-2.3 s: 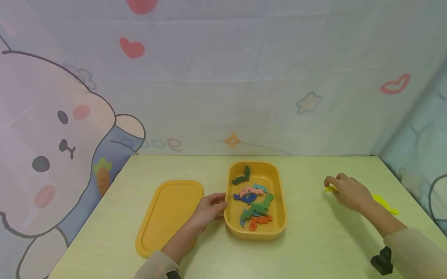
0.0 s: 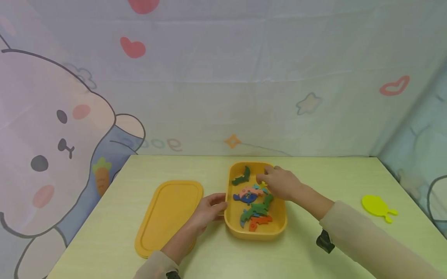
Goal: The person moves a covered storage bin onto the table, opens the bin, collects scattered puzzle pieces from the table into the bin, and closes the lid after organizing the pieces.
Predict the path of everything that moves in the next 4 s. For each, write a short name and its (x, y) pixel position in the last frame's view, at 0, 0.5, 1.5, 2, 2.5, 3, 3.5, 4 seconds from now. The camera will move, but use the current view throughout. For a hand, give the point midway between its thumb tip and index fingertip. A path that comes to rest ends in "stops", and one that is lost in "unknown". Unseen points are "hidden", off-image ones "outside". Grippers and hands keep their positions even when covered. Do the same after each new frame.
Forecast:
small curved yellow puzzle piece: (264, 184) (257, 188) (251, 193) (258, 200) stops
right hand: (260, 183) (252, 188) (248, 190) (246, 187) (254, 185) (269, 181) (286, 179) (305, 177)

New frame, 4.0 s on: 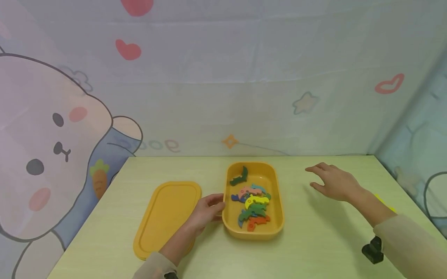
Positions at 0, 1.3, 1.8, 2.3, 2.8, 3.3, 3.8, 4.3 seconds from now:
round yellow puzzle piece with two prongs: (381, 201) (381, 201) (381, 201) (368, 201) (367, 201) (361, 198) (347, 193) (334, 191)
right hand: (302, 176) (343, 189) (350, 195) (352, 197) (352, 198) (345, 196) (333, 192) (320, 190)

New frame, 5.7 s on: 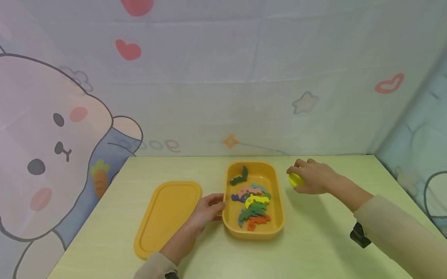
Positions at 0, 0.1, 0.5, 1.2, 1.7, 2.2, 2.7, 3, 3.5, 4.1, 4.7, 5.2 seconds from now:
round yellow puzzle piece with two prongs: (297, 181) (295, 180) (282, 181) (266, 190) (256, 198) (251, 201) (250, 202) (251, 204) stops
left hand: (224, 195) (224, 195) (224, 195) (224, 195) (224, 195) (224, 195) (224, 195) (224, 195) (224, 195) (217, 192) (207, 191) (192, 191)
right hand: (287, 179) (285, 179) (273, 179) (257, 188) (247, 196) (243, 200) (240, 199) (240, 197) (241, 195) (241, 190) (230, 191) (221, 190)

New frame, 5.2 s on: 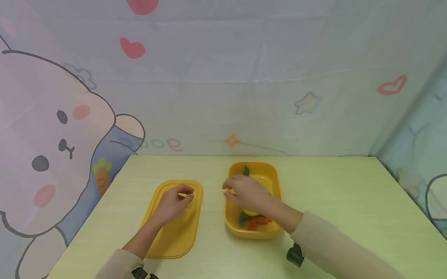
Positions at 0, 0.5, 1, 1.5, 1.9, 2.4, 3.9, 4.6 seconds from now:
yellow-orange bin lid: (171, 218) (171, 218) (171, 218) (171, 218) (171, 218) (171, 218) (169, 215) (166, 209)
left hand: (194, 190) (175, 189) (161, 190) (154, 194) (149, 197) (149, 202) (148, 203) (144, 202)
right hand: (223, 189) (214, 187) (204, 190) (194, 199) (191, 202) (193, 208) (192, 203) (191, 195)

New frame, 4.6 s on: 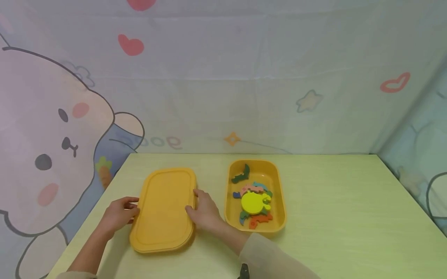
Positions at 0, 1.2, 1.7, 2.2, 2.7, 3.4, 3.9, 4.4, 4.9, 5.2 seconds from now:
yellow-orange bin lid: (166, 208) (174, 200) (187, 196) (201, 191) (216, 186) (237, 186) (247, 187) (253, 190) (254, 193) (254, 193)
left hand: (144, 201) (151, 191) (164, 188) (175, 183) (189, 179) (208, 179) (218, 178) (223, 181) stops
right hand: (192, 194) (203, 187) (215, 184) (228, 180) (241, 176) (259, 177) (270, 178) (275, 180) (277, 184) (277, 186)

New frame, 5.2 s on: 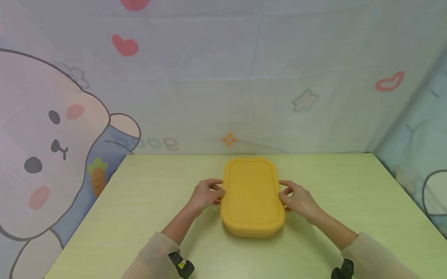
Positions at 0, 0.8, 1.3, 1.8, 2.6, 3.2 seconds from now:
left hand: (222, 184) (222, 185) (225, 190) (226, 197) (226, 199) (227, 188)
right hand: (274, 185) (274, 186) (271, 189) (270, 197) (269, 200) (270, 186)

